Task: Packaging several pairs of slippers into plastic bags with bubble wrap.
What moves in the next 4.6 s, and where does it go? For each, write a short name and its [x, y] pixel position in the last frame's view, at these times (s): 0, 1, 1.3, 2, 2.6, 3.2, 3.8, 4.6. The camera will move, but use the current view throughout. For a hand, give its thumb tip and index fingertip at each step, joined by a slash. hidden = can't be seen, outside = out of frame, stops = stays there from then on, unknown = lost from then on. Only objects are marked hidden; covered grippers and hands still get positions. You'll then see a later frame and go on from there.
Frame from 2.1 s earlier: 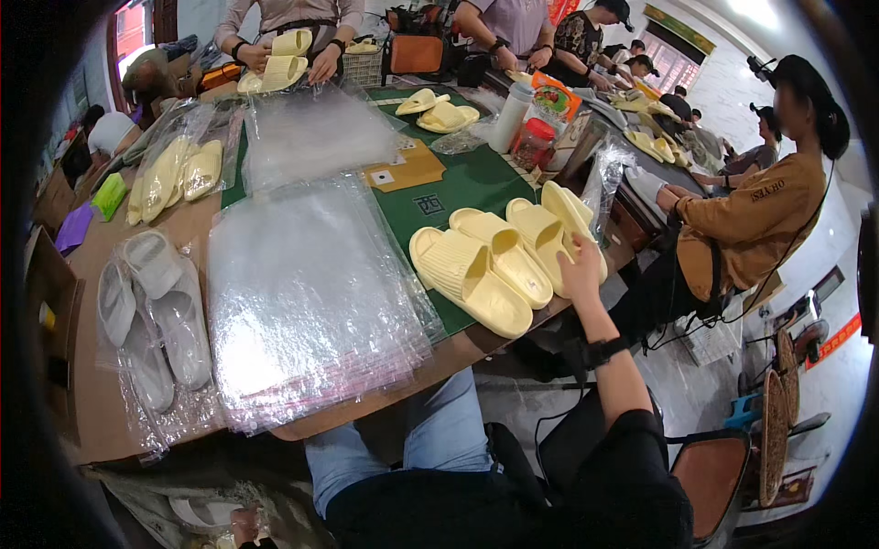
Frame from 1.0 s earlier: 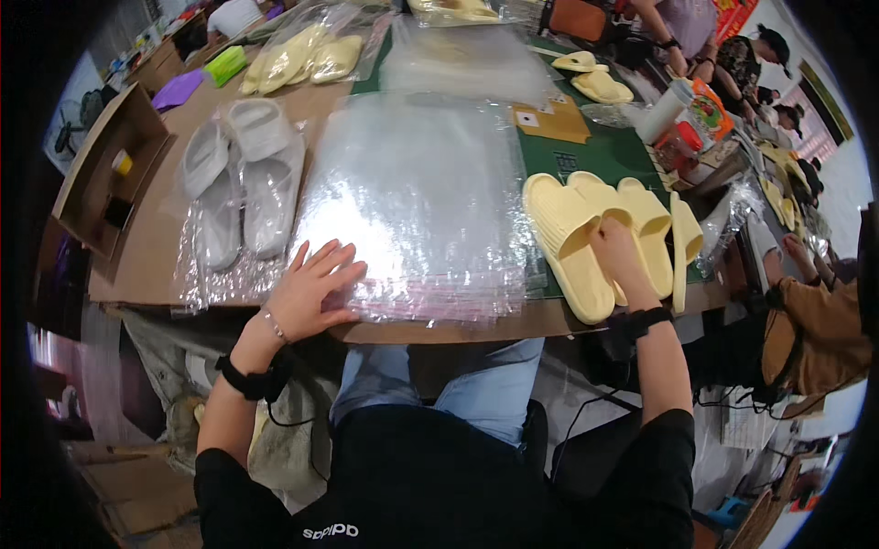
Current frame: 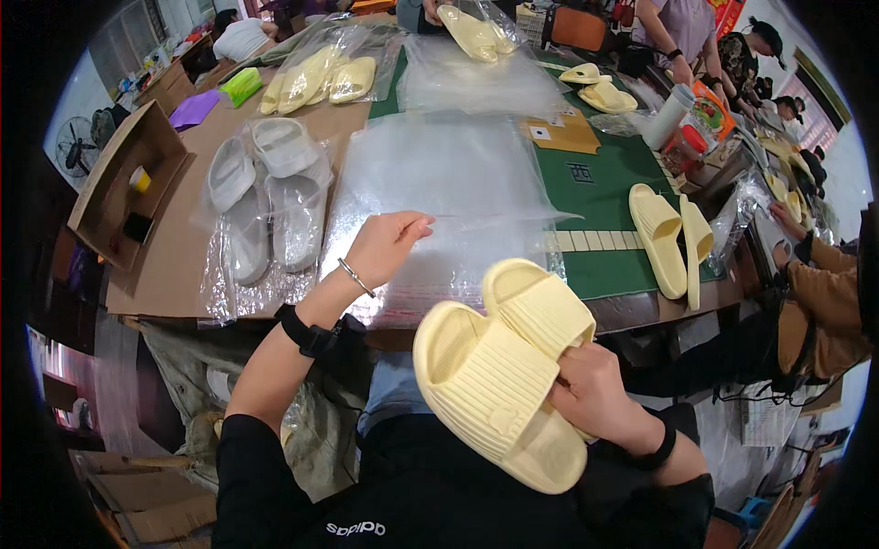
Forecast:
pair of yellow slippers: [508, 364] [455, 221] [457, 192] [448, 193] [448, 193] [445, 193] [461, 208] [376, 142]
clear plastic bag: [446, 199] [451, 209] [450, 208] [447, 215] [449, 212] [449, 210] [456, 225] [371, 160]
left hand: [422, 223]/[426, 222] [471, 299]/[495, 268] [449, 290]/[471, 260] [356, 268]/[366, 286] [343, 270]/[349, 281] [333, 261]/[338, 264] [406, 246]/[415, 239] [328, 154]/[328, 132]
right hand: [544, 385]/[560, 382] [462, 224]/[479, 231] [460, 185]/[474, 180] [561, 247]/[566, 260] [544, 263]/[541, 268] [547, 253]/[533, 260] [496, 302]/[508, 308] [473, 311]/[473, 283]

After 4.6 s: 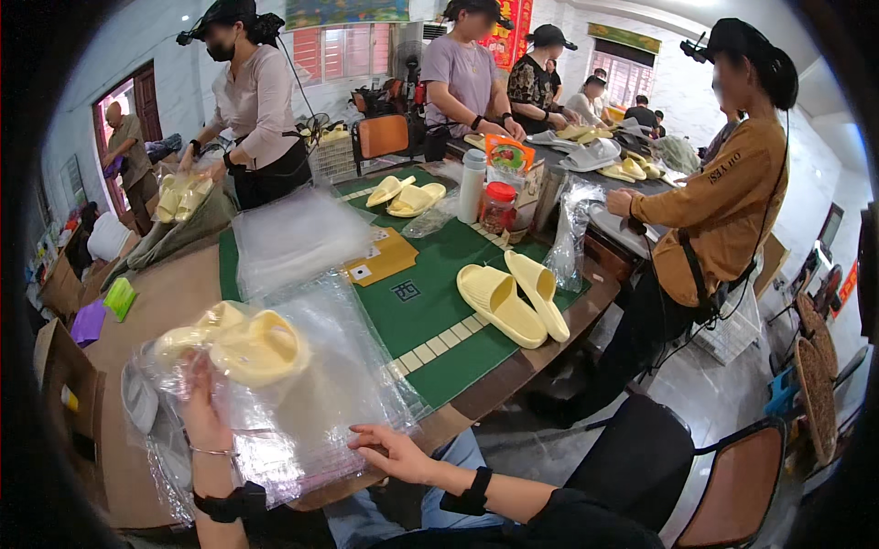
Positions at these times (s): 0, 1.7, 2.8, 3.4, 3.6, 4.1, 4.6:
pair of yellow slippers: [229, 346] [159, 390] stops
pair of yellow slippers: [518, 301] [513, 298] [515, 291] [515, 291] [488, 381] [489, 426] [429, 475]
clear plastic bag: [231, 364] [160, 406] stops
left hand: [198, 371]/[192, 350] [284, 472]/[261, 432] [301, 468]/[295, 443] [313, 464]/[299, 434] [320, 470]/[308, 436] [322, 457]/[318, 435] [308, 432]/[314, 414]
right hand: [363, 452]/[353, 430] [524, 299]/[534, 290] [508, 287]/[517, 291] [541, 294]/[551, 301] [527, 377]/[527, 376] [530, 421]/[521, 408] [482, 470]/[468, 456]

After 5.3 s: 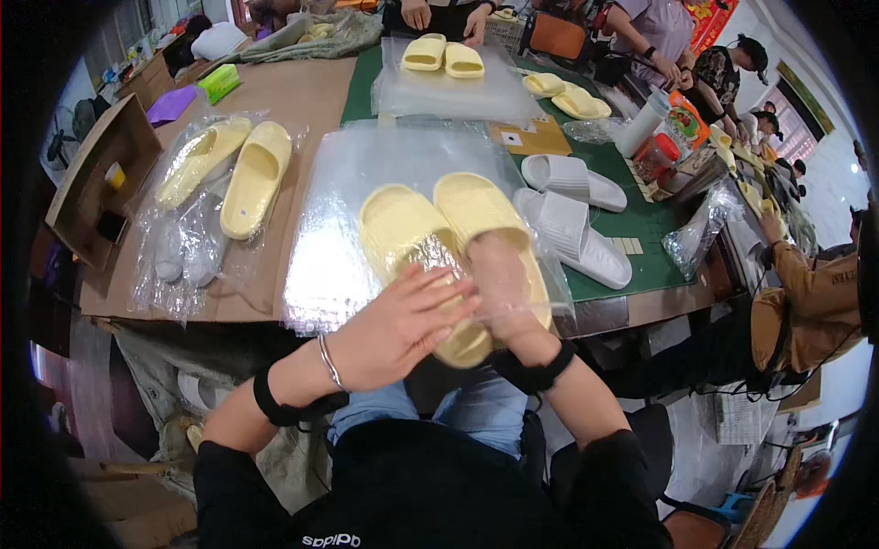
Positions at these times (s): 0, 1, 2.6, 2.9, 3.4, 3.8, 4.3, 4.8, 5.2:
pair of yellow slippers: [456, 261] [440, 205] [256, 164] stops
pair of gray slippers: [573, 213] [573, 213] [573, 213] [573, 213] [565, 216] [570, 224] [571, 226] [568, 232] [569, 234]
clear plastic bag: [439, 233] [439, 224] [250, 186] stops
left hand: [444, 331]/[476, 298] [408, 243]/[405, 255] [302, 233]/[304, 205] [375, 321]/[376, 278] [387, 324]/[385, 283] [390, 318]/[387, 279] [401, 314]/[398, 277] stops
right hand: [458, 261]/[470, 262] [432, 304]/[459, 258] [433, 326]/[433, 292] [584, 232]/[596, 202] [583, 214]/[591, 205] [580, 239]/[584, 219] [581, 228]/[589, 216] [579, 240]/[587, 226] [577, 244]/[584, 225]

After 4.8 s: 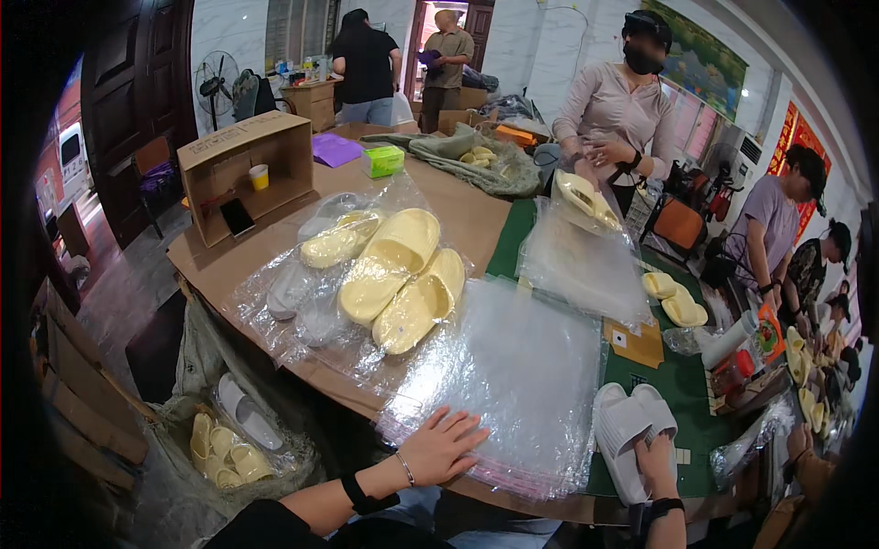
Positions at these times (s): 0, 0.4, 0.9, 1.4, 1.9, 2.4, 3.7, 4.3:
pair of gray slippers: [633, 432] [634, 434] [634, 432] [634, 430] [635, 431] [642, 441] [546, 489] [541, 382]
clear plastic bag: [505, 386] [505, 386] [505, 386] [505, 386] [505, 386] [516, 384] [532, 384] [545, 400]
right hand: [640, 442]/[651, 431] [637, 444]/[649, 429] [634, 446]/[649, 433] [636, 443]/[656, 430] [641, 438]/[652, 432] [650, 449]/[652, 463] [552, 491]/[563, 503] [539, 381]/[546, 390]

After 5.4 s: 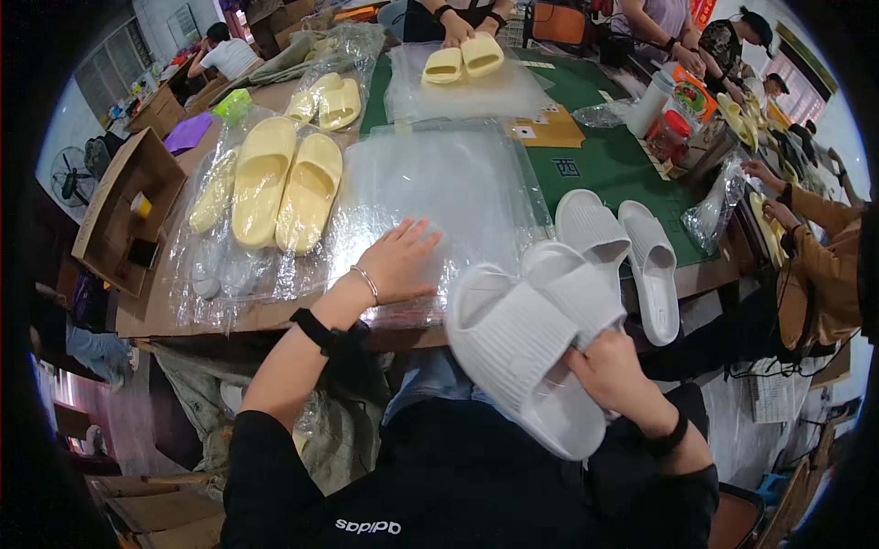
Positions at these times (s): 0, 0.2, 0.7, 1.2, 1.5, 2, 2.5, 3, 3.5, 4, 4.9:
pair of gray slippers: [536, 336] [501, 352] [507, 311] [512, 288] [520, 311] [531, 265] [488, 210] [445, 214] [442, 212] [461, 199] [221, 141]
clear plastic bag: [439, 220] [438, 215] [434, 211] [437, 203] [435, 201] [437, 223] [444, 224] [440, 239] [459, 233] [467, 215] [217, 157]
left hand: [430, 275]/[436, 234] [423, 263]/[432, 240] [432, 247]/[443, 227] [426, 207]/[436, 185] [460, 210]/[470, 192] [510, 261]/[516, 241] [538, 283]/[534, 260] [460, 269]/[398, 257] [452, 260]/[393, 257] [479, 270]/[453, 236] [168, 180]/[174, 180]
right hand: [571, 356]/[583, 357] [535, 361]/[556, 365] [515, 308]/[536, 319] [532, 292]/[548, 304] [538, 319]/[569, 326] [510, 248]/[526, 235] [497, 236]/[496, 213] [504, 293]/[492, 265] [524, 274]/[532, 235] [521, 284]/[530, 257] [517, 298]/[519, 277]

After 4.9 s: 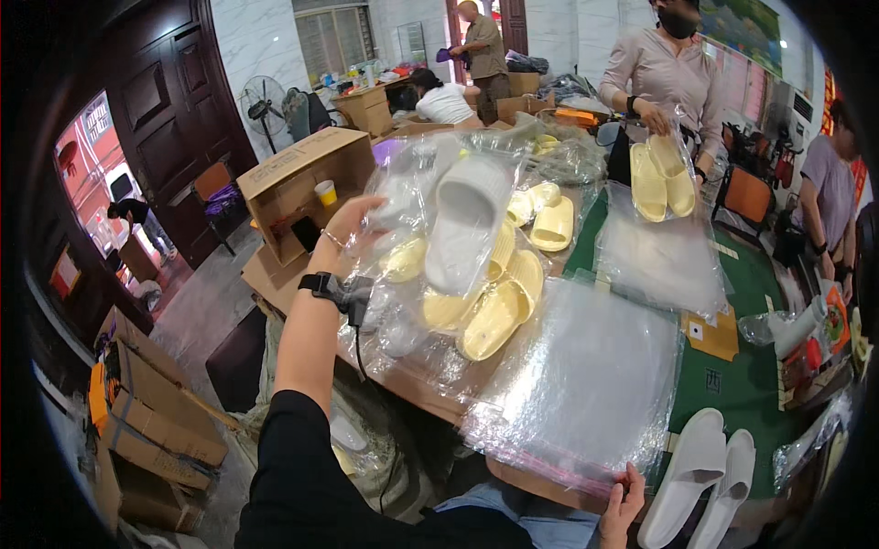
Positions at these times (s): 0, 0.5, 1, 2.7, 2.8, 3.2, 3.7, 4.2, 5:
pair of gray slippers: [442, 206] [426, 238] [446, 242] stops
pair of gray slippers: [700, 480] [700, 480] [700, 480] [633, 542] [631, 540] [625, 496] [626, 493] [621, 400] [611, 401]
clear plastic bag: [433, 220] [415, 252] [436, 258] stops
clear plastic bag: [584, 384] [584, 384] [584, 384] [611, 390] [611, 390] [617, 392] [611, 395] [612, 409] [600, 399]
left hand: [377, 210]/[382, 213] [375, 232]/[367, 228] [511, 432]/[537, 400] [603, 422]/[614, 414] [605, 424]/[617, 415] [595, 441]/[617, 427] [594, 467]/[629, 453] [576, 515]/[618, 502] [547, 464]/[572, 447]
right hand: [617, 484]/[628, 466] [610, 493]/[620, 478] [693, 503]/[709, 495] outside/[646, 538] outside/[646, 535] [641, 506]/[647, 483] [629, 500]/[635, 479] [625, 403]/[633, 402] [579, 472]/[630, 430]

